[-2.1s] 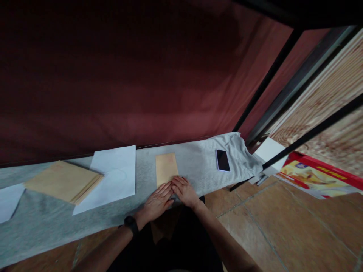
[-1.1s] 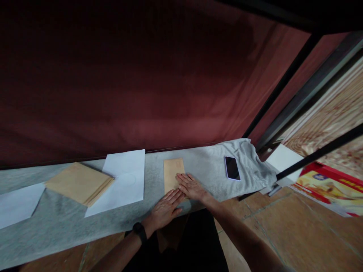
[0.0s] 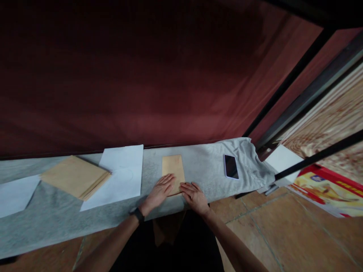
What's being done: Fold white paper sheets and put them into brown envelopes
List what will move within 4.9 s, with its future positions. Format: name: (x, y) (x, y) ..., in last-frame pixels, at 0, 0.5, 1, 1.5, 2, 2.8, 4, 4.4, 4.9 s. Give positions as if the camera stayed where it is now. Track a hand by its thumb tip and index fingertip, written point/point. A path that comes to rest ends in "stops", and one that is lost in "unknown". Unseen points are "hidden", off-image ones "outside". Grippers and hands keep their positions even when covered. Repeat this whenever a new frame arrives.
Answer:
left hand: (172, 186)/(176, 178) (167, 202)/(175, 190) (184, 195)/(186, 182) (172, 184)/(169, 173) (168, 187)/(166, 178) (171, 191)/(167, 177) (180, 172)/(182, 164) (179, 186)/(182, 176) (176, 211)/(180, 194)
right hand: (183, 194)/(178, 188) (172, 206)/(172, 192) (184, 205)/(181, 193) (183, 204)/(182, 192) (182, 202)/(180, 192) (179, 193)/(177, 198) (178, 201)/(177, 189) (179, 200)/(177, 190) (179, 191)/(175, 185)

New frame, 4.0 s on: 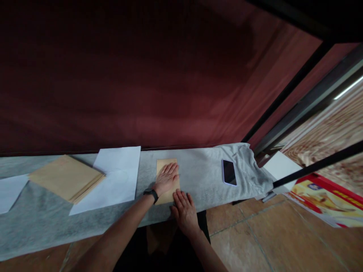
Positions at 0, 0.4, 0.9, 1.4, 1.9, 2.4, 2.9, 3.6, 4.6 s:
left hand: (177, 176)/(180, 167) (175, 191)/(179, 181) (171, 218)/(176, 200) (171, 218)/(177, 202) (171, 220)/(177, 201) (162, 224)/(167, 203) (175, 196)/(176, 184) (170, 201)/(172, 189) (157, 209)/(160, 194)
right hand: (174, 207)/(173, 194) (175, 206)/(173, 195) (175, 196)/(172, 189) (173, 172)/(175, 166) (176, 200)/(173, 187) (180, 212)/(177, 198) (179, 212)/(177, 198) (179, 212)/(175, 200) (179, 209)/(175, 199)

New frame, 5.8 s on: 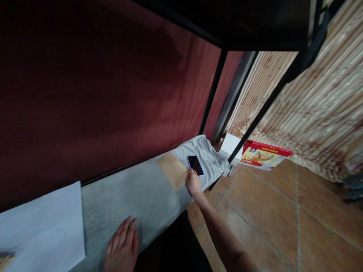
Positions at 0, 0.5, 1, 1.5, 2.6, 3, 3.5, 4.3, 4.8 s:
white paper sheet: (41, 234) (41, 234) (41, 234) (38, 252) (122, 220) (130, 207) (131, 210) stops
left hand: (134, 238)/(136, 220) (134, 239)/(137, 219) (115, 240)/(110, 225) (83, 262)/(80, 253) (148, 235)/(156, 222) (151, 233)/(159, 221) (150, 227)/(157, 216) (119, 194)/(112, 187) (119, 201)/(113, 191)
right hand: (189, 175)/(187, 173) (184, 178)/(184, 176) (173, 184)/(176, 175) (174, 186)/(176, 177) (155, 206)/(152, 199) (161, 207)/(156, 200) (164, 204)/(156, 201) (131, 185)/(133, 176) (141, 190)/(143, 179)

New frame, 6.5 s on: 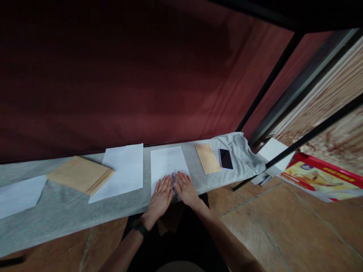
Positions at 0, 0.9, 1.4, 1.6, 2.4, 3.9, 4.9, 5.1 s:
left hand: (171, 192)/(171, 180) (171, 181)/(171, 171) (163, 175)/(160, 167) (168, 164)/(168, 157) (160, 158)/(155, 152) (156, 198)/(162, 191) (154, 182)/(151, 173) (154, 181)/(150, 170)
right hand: (176, 185)/(176, 176) (172, 177)/(172, 169) (182, 170)/(185, 163) (172, 162)/(172, 156) (178, 153)/(181, 148) (192, 190)/(190, 180) (191, 177)/(188, 177) (191, 177)/(189, 178)

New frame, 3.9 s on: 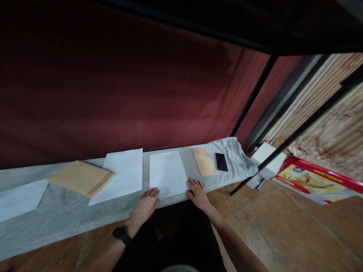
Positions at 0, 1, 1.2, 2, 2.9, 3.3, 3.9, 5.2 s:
left hand: (155, 199)/(161, 193) (153, 183)/(150, 175) (153, 183)/(149, 173) (157, 181)/(157, 173) (162, 175)/(158, 167) (162, 175)/(159, 167) (162, 174)/(158, 167) (166, 188)/(166, 178)
right hand: (189, 192)/(187, 182) (189, 179)/(186, 180) (188, 179)/(187, 180) (185, 177)/(186, 172) (177, 171)/(180, 164) (175, 174)/(176, 166) (178, 179)/(180, 171) (177, 179)/(181, 170)

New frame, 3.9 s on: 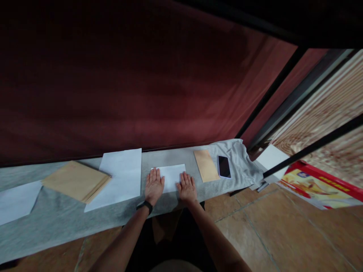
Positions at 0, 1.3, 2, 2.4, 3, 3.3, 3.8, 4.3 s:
left hand: (162, 178)/(158, 170) (166, 194)/(166, 183) (166, 180)/(169, 171) (164, 178)/(161, 169) (162, 185)/(159, 175) (166, 195)/(166, 183) (160, 198)/(156, 187) (154, 186)/(153, 186)
right hand: (178, 184)/(181, 175) (178, 184)/(181, 174) (169, 175)/(168, 170) (174, 174)/(176, 166) (179, 180)/(181, 171) (171, 195)/(173, 183) (184, 193)/(187, 182) (166, 199)/(168, 187)

